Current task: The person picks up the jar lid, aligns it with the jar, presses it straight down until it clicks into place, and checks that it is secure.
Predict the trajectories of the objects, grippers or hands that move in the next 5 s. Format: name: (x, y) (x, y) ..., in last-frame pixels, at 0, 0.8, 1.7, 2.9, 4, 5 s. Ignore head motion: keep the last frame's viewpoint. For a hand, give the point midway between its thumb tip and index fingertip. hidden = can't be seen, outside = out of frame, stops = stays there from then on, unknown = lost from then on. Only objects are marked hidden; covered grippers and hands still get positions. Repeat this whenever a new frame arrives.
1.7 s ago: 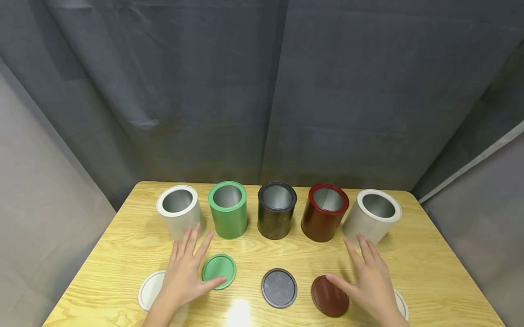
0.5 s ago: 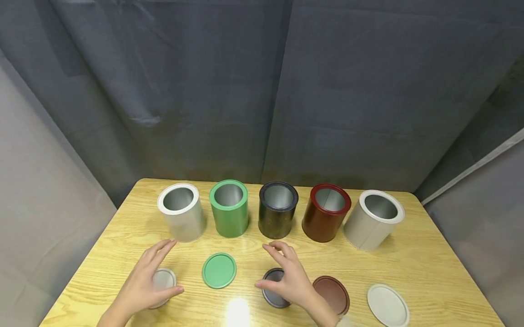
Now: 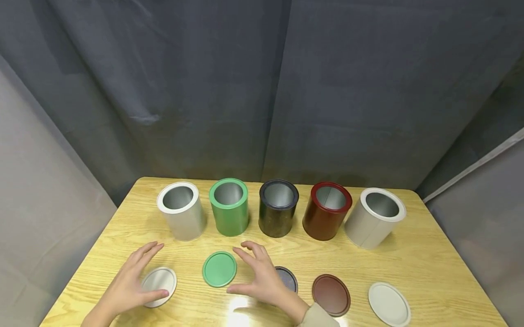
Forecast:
white jar lid: (158, 287) (158, 287) (158, 287) (158, 287) (165, 281) (168, 270)
left hand: (177, 264) (165, 271) (162, 276) (167, 279) (167, 280) (170, 271)
right hand: (239, 265) (205, 270) (189, 277) (184, 280) (182, 277) (183, 269)

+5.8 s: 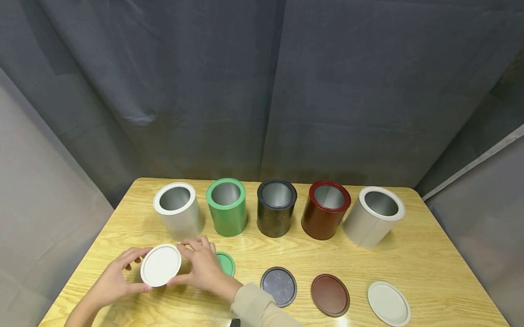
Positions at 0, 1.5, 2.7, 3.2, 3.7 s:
white jar lid: (161, 265) (160, 238) (163, 211) (167, 199) (169, 193)
left hand: (164, 266) (160, 240) (161, 216) (167, 203) (169, 197)
right hand: (181, 261) (182, 238) (185, 212) (188, 200) (188, 193)

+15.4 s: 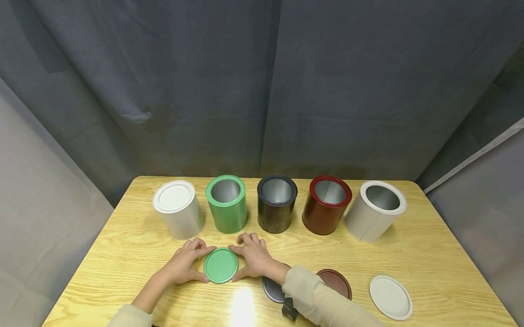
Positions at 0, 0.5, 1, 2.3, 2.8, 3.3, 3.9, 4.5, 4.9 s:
green jar lid: (221, 265) (221, 262) (220, 259) (222, 247) (222, 243) (224, 240) (226, 234) (226, 227) (225, 220)
left hand: (222, 261) (223, 258) (220, 255) (217, 246) (217, 242) (217, 241) (221, 236) (221, 229) (221, 223)
right hand: (239, 259) (239, 257) (238, 253) (240, 244) (240, 240) (242, 237) (244, 232) (244, 225) (244, 220)

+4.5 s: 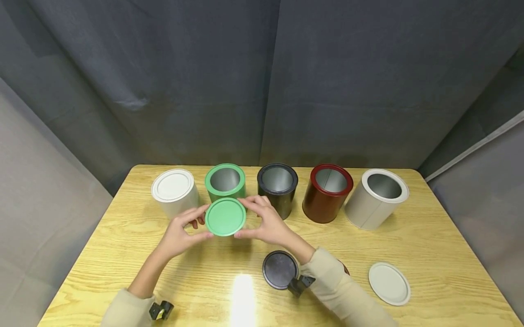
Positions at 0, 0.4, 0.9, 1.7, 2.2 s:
green jar lid: (225, 217) (225, 210) (224, 201) (225, 185) (223, 176)
left hand: (220, 219) (220, 213) (219, 203) (220, 187) (220, 179)
right hand: (244, 216) (244, 210) (243, 201) (244, 185) (242, 176)

